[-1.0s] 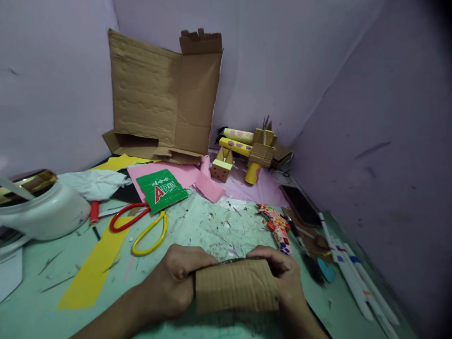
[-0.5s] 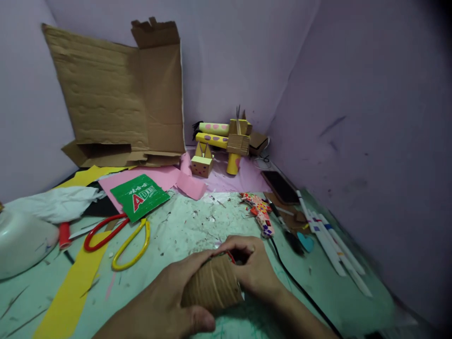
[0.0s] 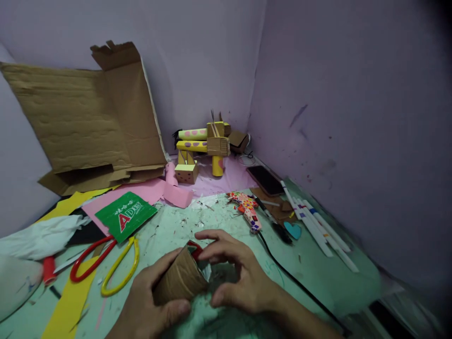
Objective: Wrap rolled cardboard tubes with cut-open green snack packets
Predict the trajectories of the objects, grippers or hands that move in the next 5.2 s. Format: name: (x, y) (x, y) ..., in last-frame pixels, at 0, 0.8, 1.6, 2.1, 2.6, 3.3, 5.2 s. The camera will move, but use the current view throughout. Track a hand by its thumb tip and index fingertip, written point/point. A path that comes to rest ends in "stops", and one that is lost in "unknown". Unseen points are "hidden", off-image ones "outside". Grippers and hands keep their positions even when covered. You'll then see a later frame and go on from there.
cardboard piece with green barcode print: (182, 276) (186, 270) (193, 272) (194, 290) (189, 246) (206, 258) (211, 262)
left hand: (188, 303)/(186, 251) (194, 284)/(190, 254) (179, 248)/(185, 256) (181, 242)/(181, 253) (166, 259)/(162, 264) (175, 314)/(195, 291) (205, 290)/(214, 296)
right hand: (209, 312)/(199, 259) (202, 293)/(206, 244) (213, 282)/(211, 248) (217, 335)/outside (246, 282)/(216, 276) (231, 312)/(201, 302) (227, 282)/(219, 284)

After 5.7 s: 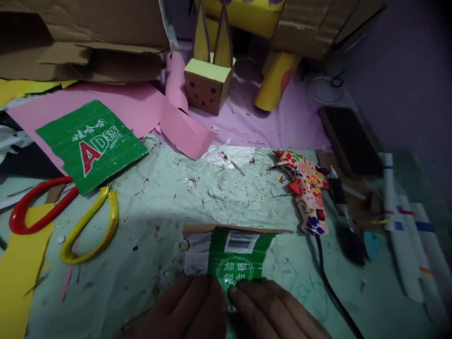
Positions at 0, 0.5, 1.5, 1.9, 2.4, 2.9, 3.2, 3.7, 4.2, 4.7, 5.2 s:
cardboard piece with green barcode print: (228, 256) (229, 254) (229, 262) (225, 256) (224, 245) (226, 275) (229, 271) (232, 243) (233, 254) outside outside

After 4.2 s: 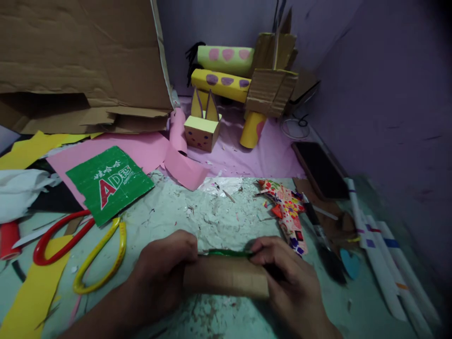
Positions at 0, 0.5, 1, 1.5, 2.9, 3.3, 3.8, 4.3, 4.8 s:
cardboard piece with green barcode print: (226, 275) outside outside outside (111, 224) (44, 236) (0, 225) (23, 221) (120, 208)
pink paper-covered tube: (177, 130) (177, 130) (177, 130) (177, 130) (177, 130) (177, 130) (176, 135) (179, 141) (211, 197)
left hand: (189, 260)/(195, 266) outside outside outside (93, 250)/(93, 247) (56, 252)/(75, 247) (30, 255)/(35, 249) (56, 244)/(43, 251) (133, 236)/(118, 238)
right hand: (264, 263)/(254, 268) outside outside/(243, 329) (252, 323)/(250, 314) (194, 144)/(200, 144) (160, 145)/(170, 138) (178, 137)/(186, 131) (176, 150)/(184, 146) (182, 267)/(188, 214)

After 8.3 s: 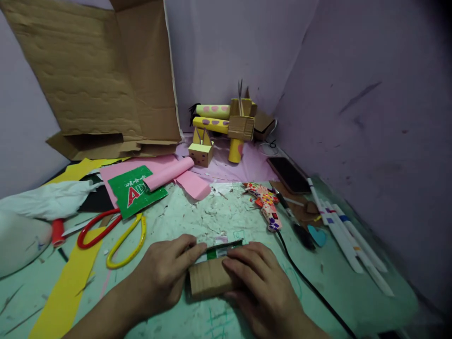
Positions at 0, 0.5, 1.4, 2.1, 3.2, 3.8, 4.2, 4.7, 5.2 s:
cardboard piece with green barcode print: (213, 274) (219, 265) (219, 249) (219, 252) (229, 257) (217, 243) (224, 227) (223, 226) (229, 225)
left hand: (183, 261)/(207, 244) (216, 275)/(214, 271) (201, 245)/(194, 230) (215, 263)/(207, 244) (216, 268)/(226, 256) (210, 272)/(214, 271) (204, 228)/(213, 248) (208, 257)/(201, 264) (169, 183)/(168, 174)
right hand: (230, 288)/(223, 265) (228, 285)/(226, 266) (232, 265)/(239, 233) (226, 267)/(231, 242) (213, 265)/(216, 250) (192, 259)/(202, 247) unknown

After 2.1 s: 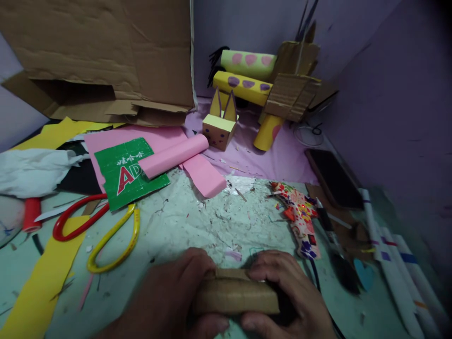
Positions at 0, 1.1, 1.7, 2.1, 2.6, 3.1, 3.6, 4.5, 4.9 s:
cardboard piece with green barcode print: (234, 293) (252, 315) (236, 289) (245, 258) (249, 268) (257, 264) (263, 264) (255, 256) (241, 298)
pink paper-covered tube: (174, 155) (174, 155) (174, 155) (174, 155) (174, 155) (176, 152) (221, 234) (216, 217) (176, 239)
left hand: (228, 312)/(217, 276) (227, 318)/(244, 303) (218, 322)/(224, 321) (217, 263)/(224, 275) (218, 298)/(206, 299) (172, 170)/(171, 156) (227, 285)/(227, 221) (225, 266)/(220, 213) (219, 270)/(223, 232)
right hand: (243, 319)/(252, 278) outside/(238, 322) (196, 325)/(213, 303) unknown

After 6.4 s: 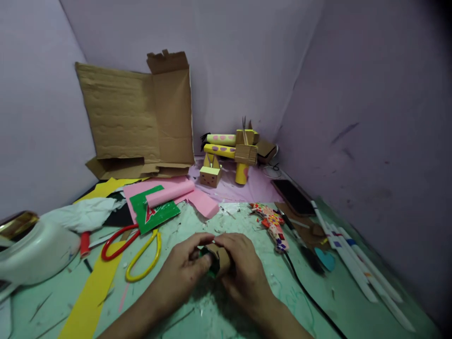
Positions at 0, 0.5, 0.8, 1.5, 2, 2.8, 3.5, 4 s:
cardboard piece with green barcode print: (214, 260) (223, 257) (220, 262) (211, 287) (217, 290) (228, 270) (224, 274) (244, 282)
left hand: (213, 256)/(219, 242) (205, 256)/(213, 241) (201, 259)/(210, 238) (204, 232)/(206, 254) (211, 240)/(207, 256) (204, 244)/(209, 246) (205, 235)/(198, 249) (220, 256)/(215, 269)
right hand: (222, 265)/(213, 243) (251, 265)/(249, 249) (247, 283)/(242, 289) (247, 314)/(231, 329) outside/(231, 322) (265, 241)/(262, 231) (238, 244)/(235, 236) (236, 231)/(242, 249)

